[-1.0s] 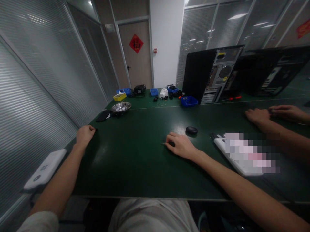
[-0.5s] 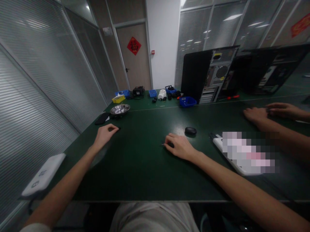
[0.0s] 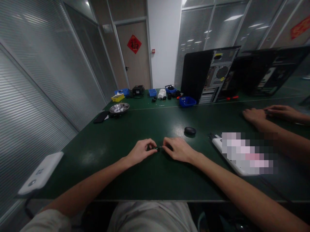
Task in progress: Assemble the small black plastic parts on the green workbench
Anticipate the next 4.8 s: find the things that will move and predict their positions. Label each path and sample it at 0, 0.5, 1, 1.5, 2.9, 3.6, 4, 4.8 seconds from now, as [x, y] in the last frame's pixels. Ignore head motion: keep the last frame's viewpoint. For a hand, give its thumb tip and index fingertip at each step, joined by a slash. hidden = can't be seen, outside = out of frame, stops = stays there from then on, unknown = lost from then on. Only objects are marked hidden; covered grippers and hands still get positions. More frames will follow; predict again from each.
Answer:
small black plastic part: [156, 149] [156, 149] [157, 150] [157, 147] [110, 129] [88, 131] [87, 131] [147, 140]
left hand: [157, 151]/[157, 148] [156, 151]/[158, 149] [157, 152]/[159, 150] [155, 151]/[161, 146] [110, 132]/[112, 129] [86, 133]/[87, 131] [87, 134]/[86, 132] [145, 142]/[146, 140]

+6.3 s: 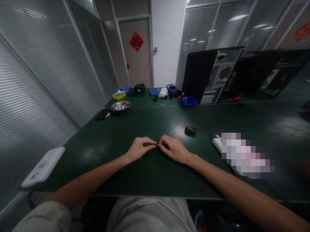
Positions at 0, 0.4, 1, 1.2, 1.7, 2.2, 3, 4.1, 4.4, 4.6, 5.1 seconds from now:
small black plastic part: [157, 145] [156, 145] [156, 147] [158, 150] [117, 128] [86, 129] [87, 130] [155, 144] [155, 147] stops
left hand: [155, 147]/[158, 144] [155, 148]/[161, 143] [154, 151]/[160, 146] [157, 152]/[161, 149] [116, 130]/[119, 127] [87, 130]/[87, 129] [86, 130]/[87, 130] [155, 144]/[156, 142] [155, 148]/[157, 144] [155, 150]/[158, 146] [155, 149]/[159, 147]
right hand: [160, 146]/[161, 146] [163, 146]/[163, 144] [165, 148]/[167, 148] [166, 147]/[167, 147] [166, 147]/[167, 147] [166, 147]/[166, 147] [165, 147]/[166, 147] [165, 147]/[166, 146] [164, 147]/[165, 147] [163, 148]/[164, 148] [162, 148]/[162, 148]

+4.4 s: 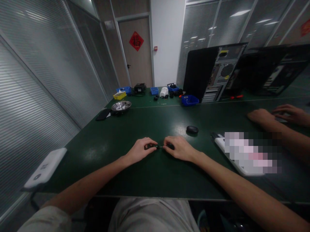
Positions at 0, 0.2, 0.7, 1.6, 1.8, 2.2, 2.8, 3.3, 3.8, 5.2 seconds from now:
small black plastic part: [156, 147] [157, 148] [158, 148] [158, 148] [157, 149] [156, 149] [157, 149] [89, 128] stops
left hand: [156, 148]/[158, 145] [156, 150]/[159, 147] [156, 150]/[160, 148] [155, 152]/[163, 146] [154, 153]/[162, 147] [153, 152]/[161, 148] [153, 151]/[159, 149] [90, 129]/[90, 127] [87, 128]/[89, 127] [89, 129]/[89, 131]
right hand: [165, 148]/[166, 148] [164, 148]/[165, 148] [163, 149]/[163, 148] [164, 148]/[164, 147] [167, 146]/[168, 146] [168, 143]/[170, 143] stops

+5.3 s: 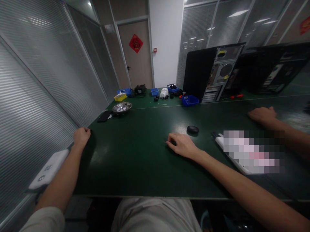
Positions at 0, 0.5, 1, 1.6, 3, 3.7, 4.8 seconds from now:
small black plastic part: [90, 131] [91, 131] [91, 131] [93, 130] [160, 147] [160, 146] [158, 147]
small black-handled screwdriver: [171, 141] [171, 142] [171, 142] [171, 142] [169, 146] [167, 146] [171, 142]
left hand: [90, 130]/[90, 132] [91, 130]/[89, 131] [91, 130]/[90, 131] [93, 130]/[92, 129] [158, 150]/[160, 148] [159, 149]/[162, 147] [156, 150]/[161, 146]
right hand: [168, 143]/[170, 143] [168, 144]/[170, 143] [168, 144]/[170, 143] [168, 143]/[170, 143] [166, 148]/[167, 147] [163, 148]/[164, 147] [169, 143]/[169, 143]

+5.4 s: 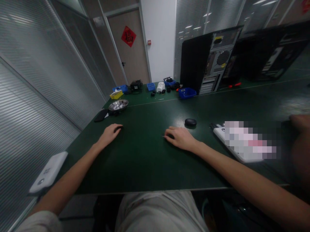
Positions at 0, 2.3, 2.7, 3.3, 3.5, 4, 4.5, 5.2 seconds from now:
small black plastic part: [121, 128] hidden hidden [159, 139] [157, 140] [159, 141] stops

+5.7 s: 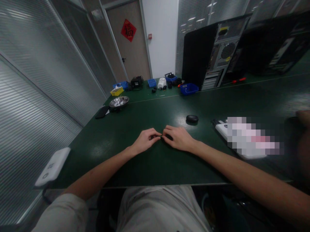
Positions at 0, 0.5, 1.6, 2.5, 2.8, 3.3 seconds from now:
small black plastic part: [161, 137] [160, 136] [153, 135] [91, 128] stops
left hand: [160, 138]/[162, 136] [160, 137]/[162, 134] [150, 136]/[155, 135] [92, 128]/[92, 127] stops
right hand: [164, 137]/[165, 137] [163, 135]/[164, 135] [169, 132]/[170, 132] stops

